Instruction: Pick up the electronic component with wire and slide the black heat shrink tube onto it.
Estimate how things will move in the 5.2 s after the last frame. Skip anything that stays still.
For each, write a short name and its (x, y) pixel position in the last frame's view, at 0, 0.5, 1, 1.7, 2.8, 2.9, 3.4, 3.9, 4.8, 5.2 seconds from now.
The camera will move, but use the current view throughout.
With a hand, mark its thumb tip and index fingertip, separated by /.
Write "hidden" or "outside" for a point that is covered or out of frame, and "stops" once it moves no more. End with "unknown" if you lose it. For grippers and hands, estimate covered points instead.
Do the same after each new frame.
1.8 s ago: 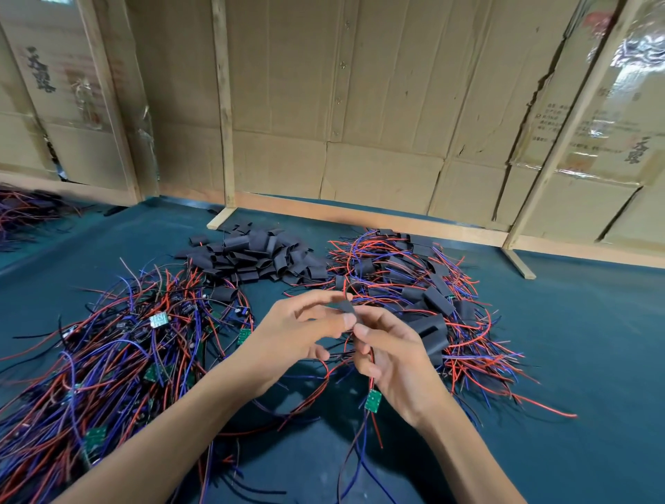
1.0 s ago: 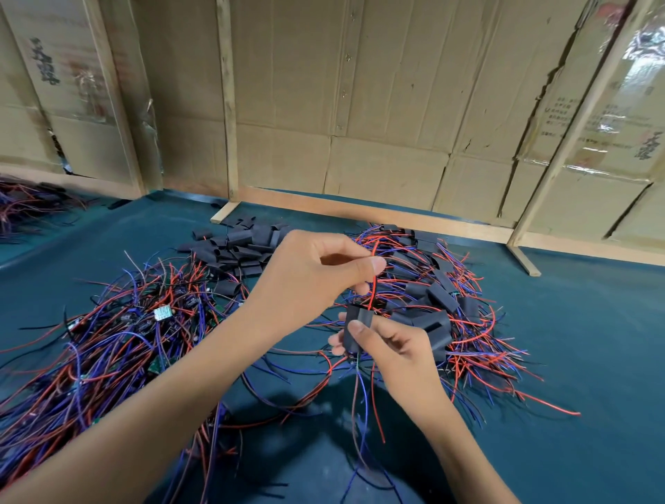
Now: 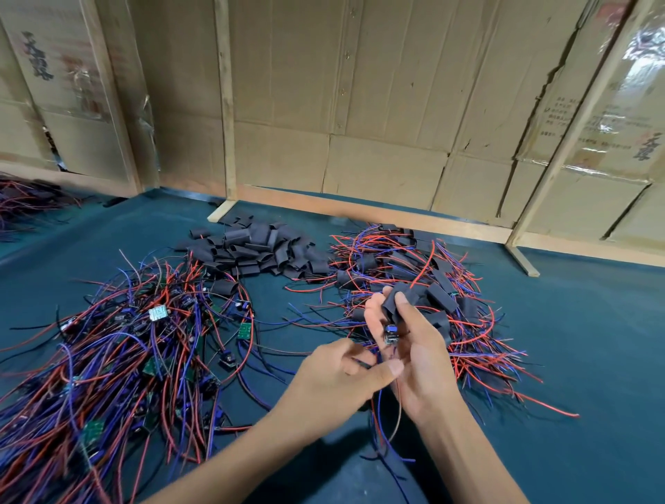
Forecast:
small green circuit board with wires: (392, 333) (373, 327) (377, 336) (392, 309) hidden hidden hidden hidden hidden hidden
black heat shrink tube: (395, 303) (387, 306) (385, 310) (400, 295) (412, 319) stops
black heat shrink tube: hidden hidden hidden hidden hidden hidden (346, 299) (318, 358) (345, 327) (354, 323)
small green circuit board with wires: hidden hidden hidden hidden hidden hidden hidden hidden (247, 306) (284, 259)
left hand: (400, 365)/(378, 368) (375, 343)/(384, 360) (378, 348)/(390, 361) (354, 328)/(359, 336) (307, 270)/(288, 269) (305, 266)/(288, 262) (334, 311)/(322, 320) (305, 372)/(290, 374) (242, 306)/(262, 293) (294, 246)/(302, 258)
right hand: (391, 298)/(377, 292) (390, 294)/(364, 294) (385, 302)/(356, 300) (401, 293)/(377, 288) (436, 306)/(444, 285) (428, 305)/(438, 284) (354, 312)/(352, 300) (316, 357)/(309, 345) (343, 340)/(337, 324) (346, 347)/(344, 316)

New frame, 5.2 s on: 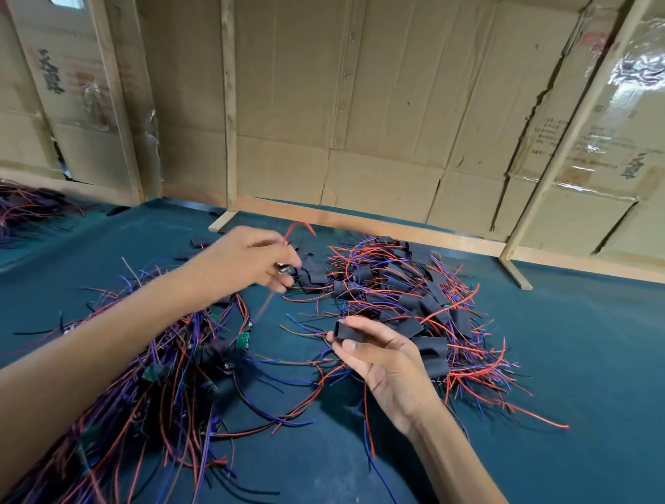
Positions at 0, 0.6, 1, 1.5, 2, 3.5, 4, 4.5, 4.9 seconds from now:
black heat shrink tube: (349, 333) (369, 318) (385, 313) (386, 314) (385, 317) (365, 317) (372, 318) (366, 329) (389, 317)
small green circuit board with wires: (283, 269) (314, 305) (324, 318) (322, 315) (330, 316) (320, 327) (323, 329) (319, 348) (296, 347)
left hand: (293, 257)/(300, 269) (330, 300)/(327, 319) (341, 306)/(358, 317) (338, 296)/(352, 319) (351, 305)/(359, 322) (341, 321)/(350, 320) (343, 322)/(353, 322) (342, 350)/(345, 290) (316, 357)/(317, 351)
right hand: (340, 355)/(339, 326) (367, 330)/(369, 306) (384, 323)/(386, 303) (385, 326)/(388, 303) (383, 327)/(387, 301) (374, 323)/(370, 316) (371, 325)/(373, 315) (362, 331)/(368, 321) (385, 320)/(391, 311)

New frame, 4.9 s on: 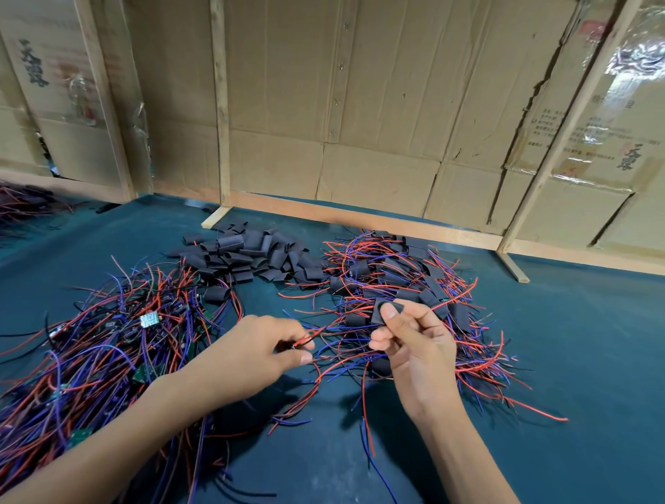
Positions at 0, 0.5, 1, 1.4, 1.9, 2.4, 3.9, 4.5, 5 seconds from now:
black heat shrink tube: (387, 313) (379, 311) (369, 315) (359, 322) (359, 320) (360, 321) (352, 319) stops
small green circuit board with wires: (292, 345) (300, 327) (325, 325) (339, 328) (344, 321) (348, 322) (344, 330) stops
left hand: (312, 355)/(313, 348) (309, 327)/(327, 314) (333, 329)/(343, 313) (336, 333)/(331, 323) (338, 329)/(330, 323) (338, 330)/(337, 312) (332, 343)/(342, 338) (322, 340)/(341, 328) (326, 330)/(336, 320)
right hand: (383, 316)/(389, 306) (382, 315)/(381, 299) (372, 316)/(386, 287) (359, 320)/(357, 315) (364, 313)/(354, 323) (364, 313)/(348, 318) (364, 310)/(366, 339) (361, 309)/(355, 338) (359, 311)/(352, 334)

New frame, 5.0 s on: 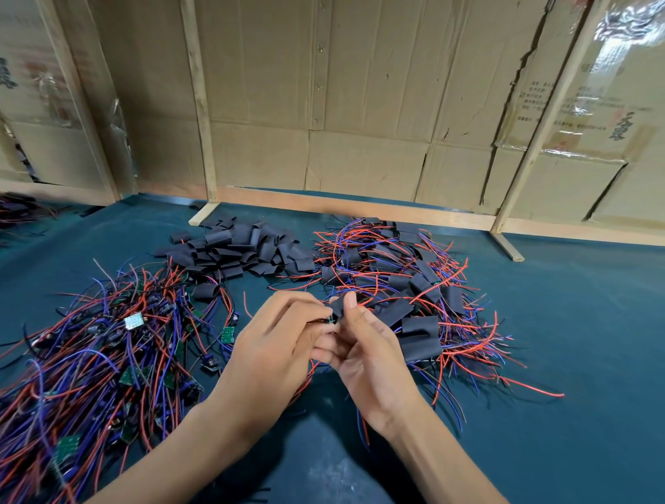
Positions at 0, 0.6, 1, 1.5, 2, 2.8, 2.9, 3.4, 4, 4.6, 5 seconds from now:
black heat shrink tube: (340, 307) (336, 305) (416, 283) hidden hidden hidden hidden hidden hidden hidden hidden
black heat shrink tube: hidden hidden hidden hidden (295, 323) (283, 360) (278, 361) (278, 361) (284, 374) (280, 341) (282, 336)
small green circuit board with wires: (228, 335) (228, 335) (228, 335) (228, 335) (228, 335) (223, 332) (230, 321) (217, 234) (240, 257) (185, 259) (182, 255)
left hand: (313, 321)/(323, 310) (332, 331)/(304, 322) (269, 259)/(275, 238) (272, 261)/(260, 265) (313, 339)/(297, 341) (219, 332)/(239, 318) (229, 326)/(244, 308) (227, 242)/(230, 238) (250, 257)/(276, 251) (206, 242)/(238, 253) (205, 239)/(242, 250)
right hand: (346, 300)/(340, 324) (327, 316)/(331, 320) (405, 282)/(421, 278) (404, 297)/(406, 286) (315, 334)/(315, 317) (317, 343)/(319, 320) (301, 358)/(308, 321) (306, 352)/(306, 337) (280, 380)/(286, 359) (293, 349)/(306, 311) (297, 343)/(318, 303)

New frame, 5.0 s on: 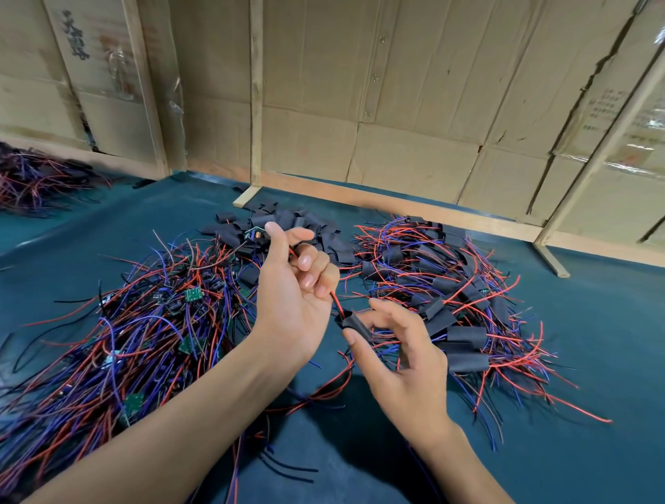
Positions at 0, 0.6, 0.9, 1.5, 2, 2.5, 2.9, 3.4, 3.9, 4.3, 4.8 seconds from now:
black heat shrink tube: (354, 326) (350, 324) (349, 326) (361, 323) (366, 326) (360, 321) (371, 318) (369, 319) (371, 335) (374, 331) (368, 326)
small green circuit board with wires: (258, 236) (248, 242) (246, 241) (334, 261) (329, 283) (345, 289) (353, 302) (350, 301) (353, 318) (358, 323) (350, 316)
left hand: (273, 222)/(309, 237) (269, 225)/(305, 240) (267, 226)/(303, 243) (363, 279)/(391, 275) (329, 273)/(352, 286) (353, 297)/(358, 293) (359, 308)/(353, 305) (354, 309)/(352, 299) (358, 332)/(354, 320) (357, 316)/(354, 321) (348, 309)/(346, 314)
right hand: (354, 334)/(377, 297) (355, 330)/(375, 295) (354, 331)/(373, 298) (361, 329)/(365, 310) (367, 323)/(367, 309) (364, 328)/(364, 309) (367, 331)/(375, 309) (368, 330)/(376, 310) (362, 341)/(368, 309) (359, 338)/(377, 289) (353, 351)/(367, 298)

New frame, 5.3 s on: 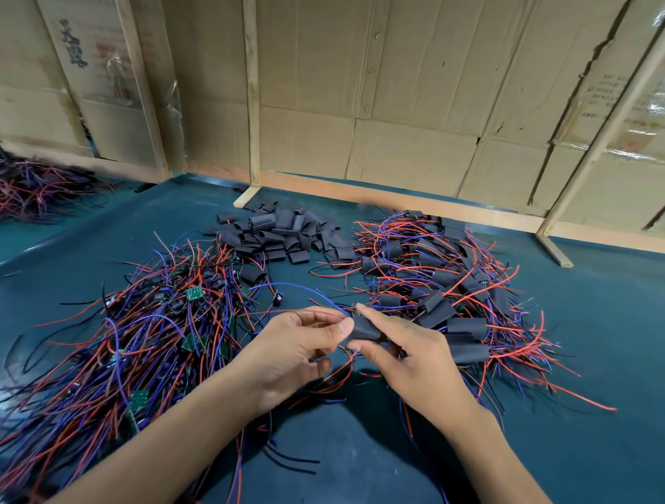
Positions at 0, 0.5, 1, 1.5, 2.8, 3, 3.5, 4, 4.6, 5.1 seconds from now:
black heat shrink tube: (365, 327) (447, 273) (446, 291) (460, 284) hidden hidden hidden hidden hidden hidden
small green circuit board with wires: (277, 299) (285, 298) (290, 297) (294, 296) (417, 300) (420, 309) (381, 347) (379, 364) (376, 375) (377, 373)
black heat shrink tube: (299, 257) (299, 257) (299, 257) (299, 257) (299, 257) (299, 257) (301, 279) (302, 300) (312, 284) (320, 292)
left hand: (356, 328)/(352, 323) (300, 297)/(302, 291) (290, 300)/(289, 288) (303, 294)/(277, 294) (395, 395)/(387, 405) (347, 340)/(340, 340) (307, 269)/(298, 255) (306, 301)/(318, 276) (309, 294)/(329, 261) (310, 299)/(326, 274)
right hand: (353, 345)/(359, 302) (435, 287)/(448, 249) (446, 307)/(446, 285) (400, 327)/(391, 311) (450, 205)/(417, 207) (442, 239)/(419, 237) (382, 274)/(367, 284) (366, 283)/(355, 296) (351, 304)/(338, 305) (340, 297)/(326, 304)

